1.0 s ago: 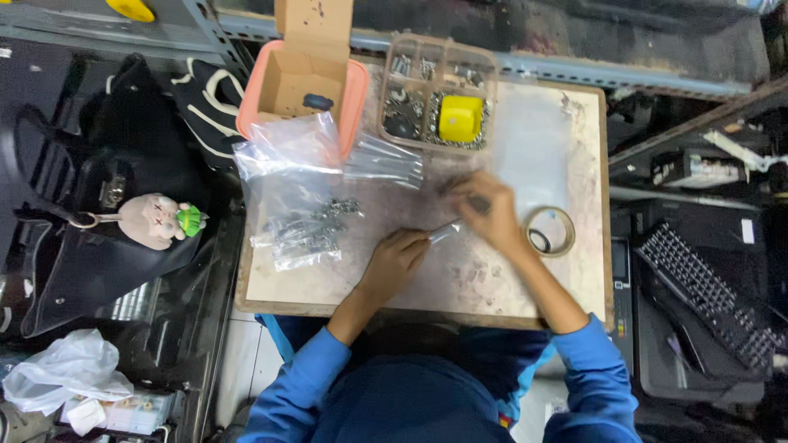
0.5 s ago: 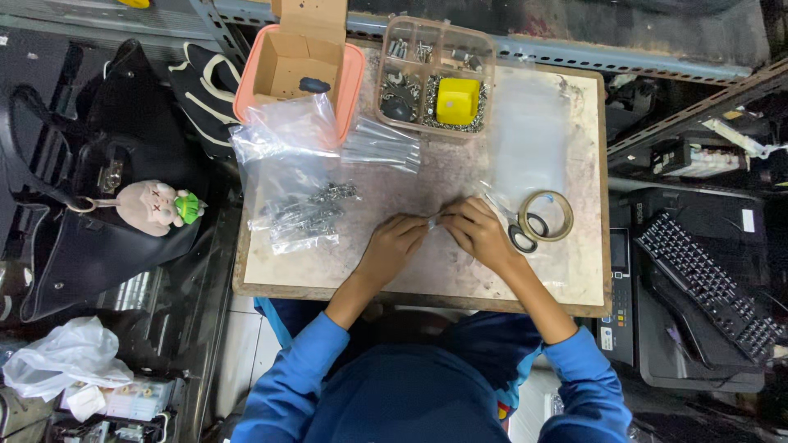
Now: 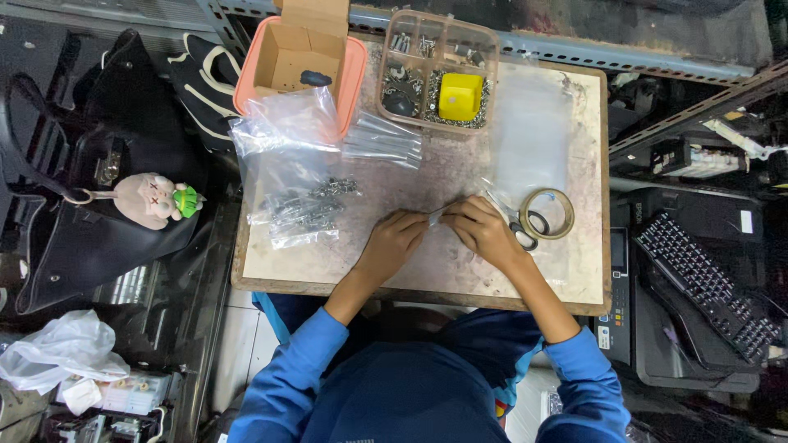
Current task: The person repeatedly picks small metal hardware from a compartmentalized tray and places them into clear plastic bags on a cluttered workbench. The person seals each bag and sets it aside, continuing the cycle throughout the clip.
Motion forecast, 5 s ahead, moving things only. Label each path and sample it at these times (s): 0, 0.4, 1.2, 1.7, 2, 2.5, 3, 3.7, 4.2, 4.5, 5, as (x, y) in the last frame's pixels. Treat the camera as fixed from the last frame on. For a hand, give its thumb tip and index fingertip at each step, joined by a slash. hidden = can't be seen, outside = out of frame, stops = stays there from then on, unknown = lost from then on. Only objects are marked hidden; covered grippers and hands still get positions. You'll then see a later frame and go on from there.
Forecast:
small rolled clear plastic bag of hardware: (433, 218) (434, 218) (439, 219) (438, 216) (438, 212) (439, 213) (443, 217) (435, 220) (431, 224) (432, 230) (431, 237)
right hand: (445, 218)/(442, 223) (445, 218)/(438, 221) (446, 219)/(441, 207) (441, 213)/(441, 211) (443, 211)/(445, 210) (447, 216)/(446, 211) (444, 228)/(440, 204) (443, 218)/(441, 212) (439, 223)/(437, 220) (441, 234)/(435, 231) (440, 242)/(436, 236)

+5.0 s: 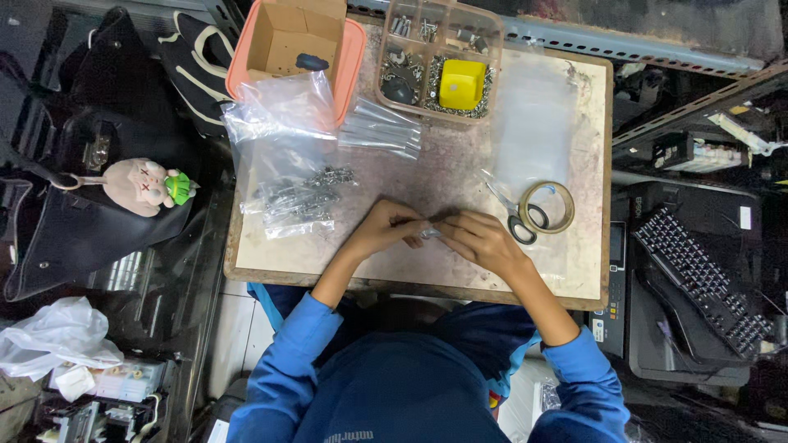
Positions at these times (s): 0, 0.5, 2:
small rolled clear plastic bag of hardware: (428, 230) (430, 231) (416, 151)
left hand: (426, 227)/(431, 229) (429, 230)/(435, 227) (360, 235)/(364, 228)
right hand: (438, 235)/(434, 230) (443, 235)/(438, 231) (437, 152)/(444, 142)

